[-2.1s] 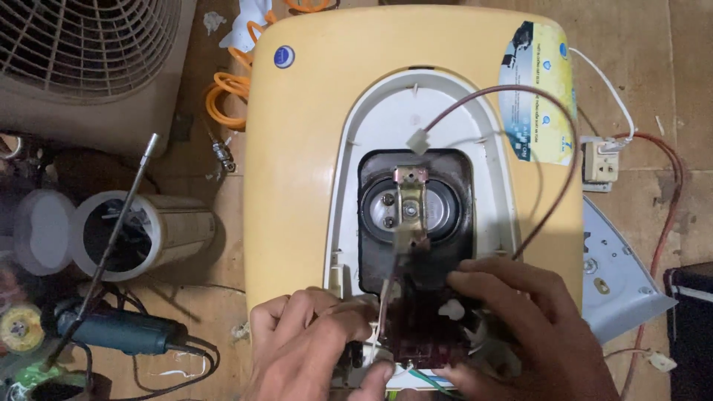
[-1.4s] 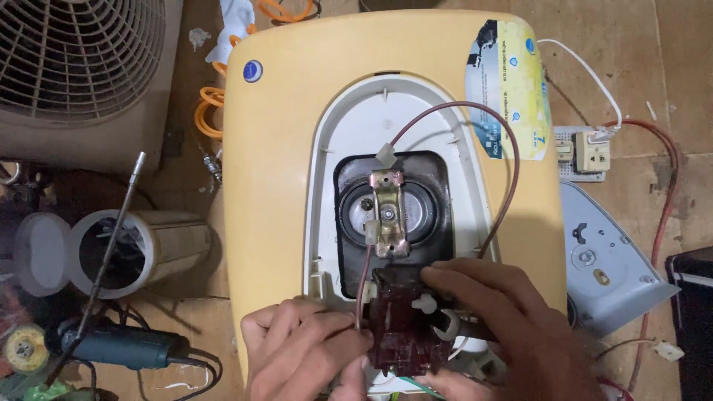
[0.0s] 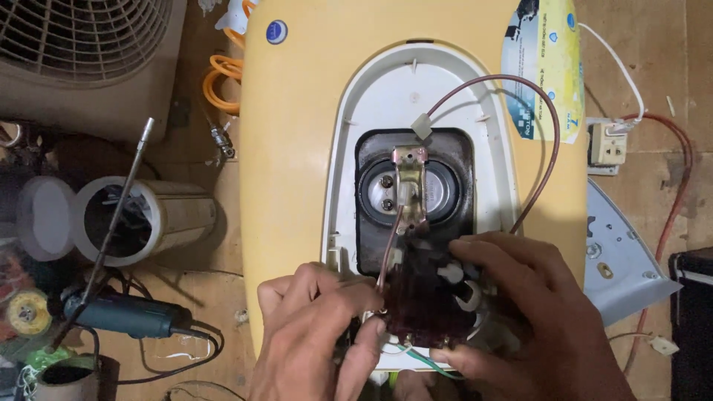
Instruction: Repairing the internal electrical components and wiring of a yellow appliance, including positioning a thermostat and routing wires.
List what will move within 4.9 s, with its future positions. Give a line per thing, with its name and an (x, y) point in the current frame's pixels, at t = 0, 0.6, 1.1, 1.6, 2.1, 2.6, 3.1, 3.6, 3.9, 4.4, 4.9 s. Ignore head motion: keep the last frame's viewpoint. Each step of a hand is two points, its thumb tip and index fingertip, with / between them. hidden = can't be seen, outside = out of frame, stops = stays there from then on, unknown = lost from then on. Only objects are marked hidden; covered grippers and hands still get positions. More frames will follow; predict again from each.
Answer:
dark maroon thermostat with wires: (427, 295) (424, 307) (427, 308) (429, 315) (419, 300) (419, 293) (427, 294) (418, 289) (413, 291) (421, 295) (418, 284)
left hand: (381, 331)/(382, 309) (390, 345)/(386, 327) (391, 340)/(383, 331) (382, 345)/(386, 345) (278, 335)/(291, 299) (396, 340)/(387, 252) (404, 344)/(408, 241) (430, 339)/(411, 243) (434, 335)/(409, 244) (444, 347)/(410, 244) (191, 377)/(299, 278)
right hand: (439, 365)/(458, 258) (438, 363)/(456, 272) (438, 366)/(451, 274) (441, 370)/(454, 284) (431, 364)/(441, 264) (429, 344)/(437, 245) (443, 348)/(443, 244) (492, 338)/(526, 287) (467, 353)/(503, 296) (482, 343)/(512, 310) (580, 343)/(575, 321)

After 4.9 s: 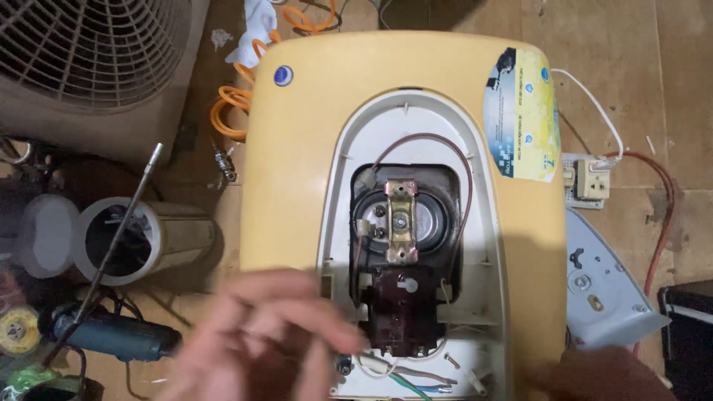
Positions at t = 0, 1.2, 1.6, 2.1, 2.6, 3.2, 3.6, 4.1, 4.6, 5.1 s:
small metal wrench: hidden (388, 224) (378, 218) (380, 240) (374, 229) (373, 244) (374, 233) (374, 241) (373, 249) (370, 206)
left hand: (231, 352)/(310, 286) (320, 273)/(313, 228) (331, 254)/(314, 230) (315, 254)/(302, 235) (318, 252)/(310, 237) (322, 249)/(315, 232) (330, 231)/(295, 228) (310, 241)/(303, 235) (325, 253)/(316, 234) (341, 269)/(331, 225)
right hand: (546, 375)/(542, 354) (397, 229)/(411, 235) (384, 224)/(396, 225) (384, 236)/(398, 254) (384, 230)/(404, 235) (382, 236)/(396, 260) (374, 232)/(398, 238) (375, 233)/(398, 221) (376, 244)/(393, 268) (384, 223)/(398, 226)

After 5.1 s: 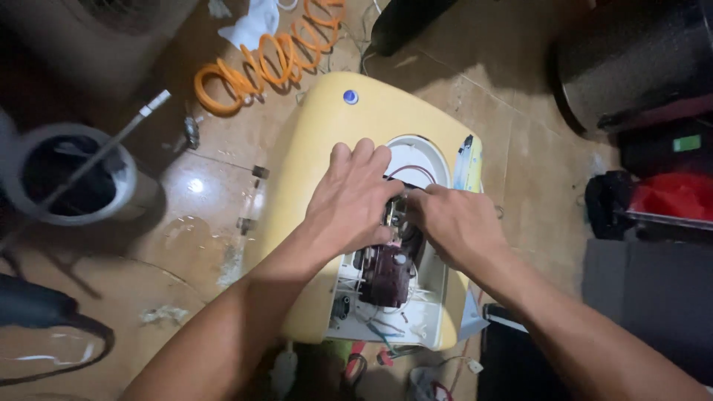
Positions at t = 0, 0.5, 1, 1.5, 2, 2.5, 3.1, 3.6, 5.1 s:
small metal wrench: (408, 194) (413, 205) (419, 216) (408, 201) (422, 247) (417, 211) (406, 217) (415, 216) (444, 201)
right hand: (419, 210)/(422, 215) (421, 222)/(423, 226) (425, 223)/(426, 222) (423, 218)/(427, 220) (407, 228)/(415, 242) (424, 216)/(428, 230) (410, 222)/(422, 230) (421, 219)/(422, 224) (422, 213)/(430, 216)

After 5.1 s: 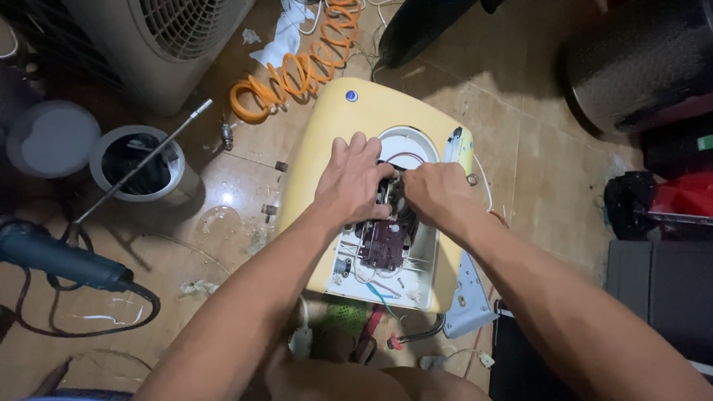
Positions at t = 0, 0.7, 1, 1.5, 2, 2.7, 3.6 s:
small metal wrench: (437, 179) (398, 188) (398, 193) (436, 190) (400, 196) (434, 191) (397, 192)
right hand: (418, 191)/(426, 195) (408, 195)/(419, 205) (408, 196)/(416, 208) (415, 194)/(424, 200) (406, 202)/(415, 211) (413, 196)/(423, 200) (410, 198)/(417, 209)

